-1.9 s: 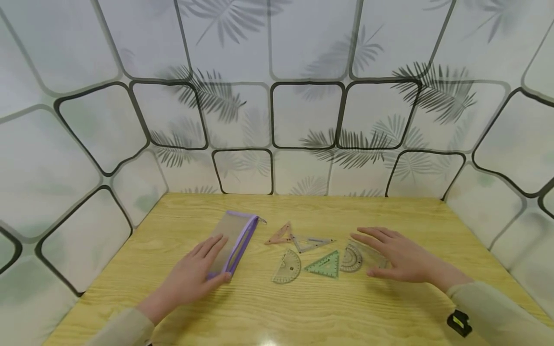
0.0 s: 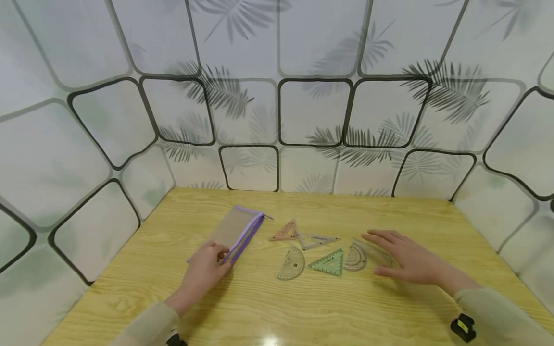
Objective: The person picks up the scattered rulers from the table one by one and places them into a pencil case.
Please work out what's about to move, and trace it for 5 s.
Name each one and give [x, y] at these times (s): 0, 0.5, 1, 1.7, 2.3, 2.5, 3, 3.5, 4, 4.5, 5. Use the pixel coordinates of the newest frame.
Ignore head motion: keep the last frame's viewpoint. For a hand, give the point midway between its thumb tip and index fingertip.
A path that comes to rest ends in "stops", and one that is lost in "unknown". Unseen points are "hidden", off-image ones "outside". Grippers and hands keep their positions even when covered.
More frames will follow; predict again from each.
purple-trimmed mesh pencil case: [234, 235] [230, 237] [228, 240] [227, 242] [227, 245] [227, 246] [228, 246] [230, 248] stops

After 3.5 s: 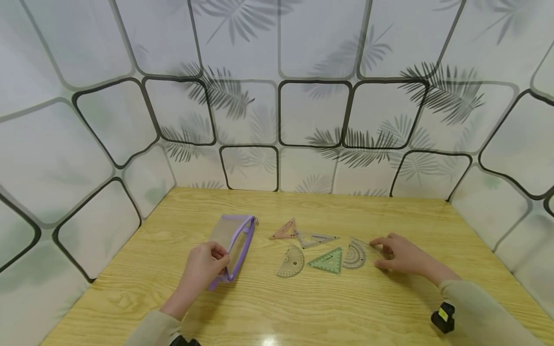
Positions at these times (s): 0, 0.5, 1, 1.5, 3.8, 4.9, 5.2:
colourless transparent ruler: [373, 254] [373, 254] [374, 256] [375, 257] [347, 242] [305, 241] [293, 242]
right hand: [370, 254] [372, 257] [374, 255] [375, 252] [351, 239] [313, 238] [300, 239]

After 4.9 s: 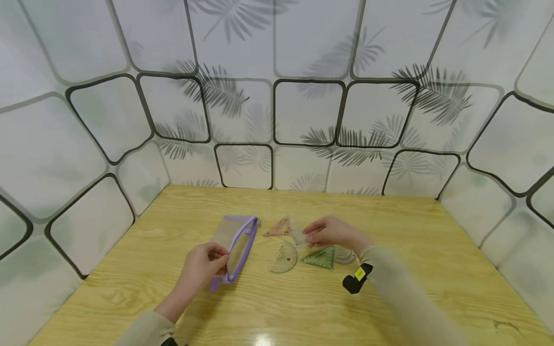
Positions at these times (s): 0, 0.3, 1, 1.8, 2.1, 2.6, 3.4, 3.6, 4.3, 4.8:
colourless transparent ruler: [299, 237] [286, 239] [262, 242] [250, 246] [245, 247] [242, 250] [242, 251] hidden hidden hidden
right hand: [306, 235] [294, 236] [270, 242] [260, 244] [254, 244] [249, 243] [248, 241] [249, 239] [253, 237] [257, 236]

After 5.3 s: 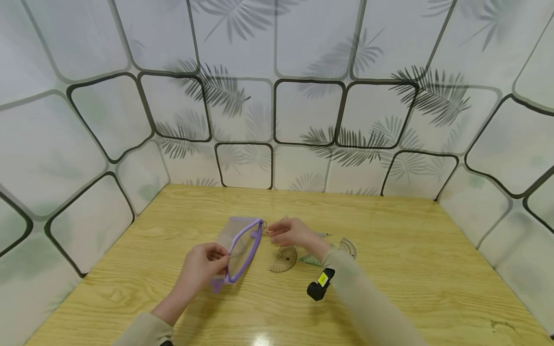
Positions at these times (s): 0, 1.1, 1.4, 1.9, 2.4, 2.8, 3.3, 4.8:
right hand: [270, 233] [307, 233] [311, 231] [318, 231] [327, 233] [333, 237] [338, 240] [344, 246]

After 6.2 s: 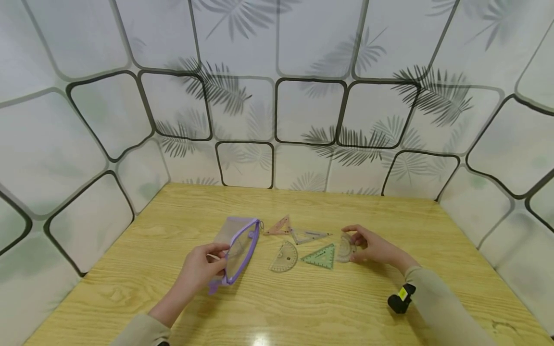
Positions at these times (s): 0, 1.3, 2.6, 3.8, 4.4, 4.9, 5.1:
clear protractor with dark markings: [347, 248] [346, 241] [327, 235] [290, 233] [278, 234] [269, 238] [265, 238]
right hand: [345, 243] [347, 237] [330, 231] [294, 228] [282, 229] [274, 232] [271, 233]

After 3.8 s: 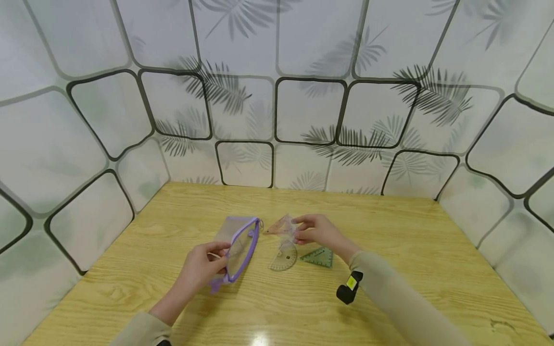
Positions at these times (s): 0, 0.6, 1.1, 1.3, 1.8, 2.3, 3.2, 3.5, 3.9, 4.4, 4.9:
clear protractor with dark markings: [289, 233] [277, 233] [269, 237] [264, 237] [257, 238] [249, 239] [244, 241] stops
right hand: [293, 227] [282, 229] [273, 231] [270, 233] [263, 234] [258, 234] [253, 235] [255, 237] [257, 236] [263, 236] [272, 234]

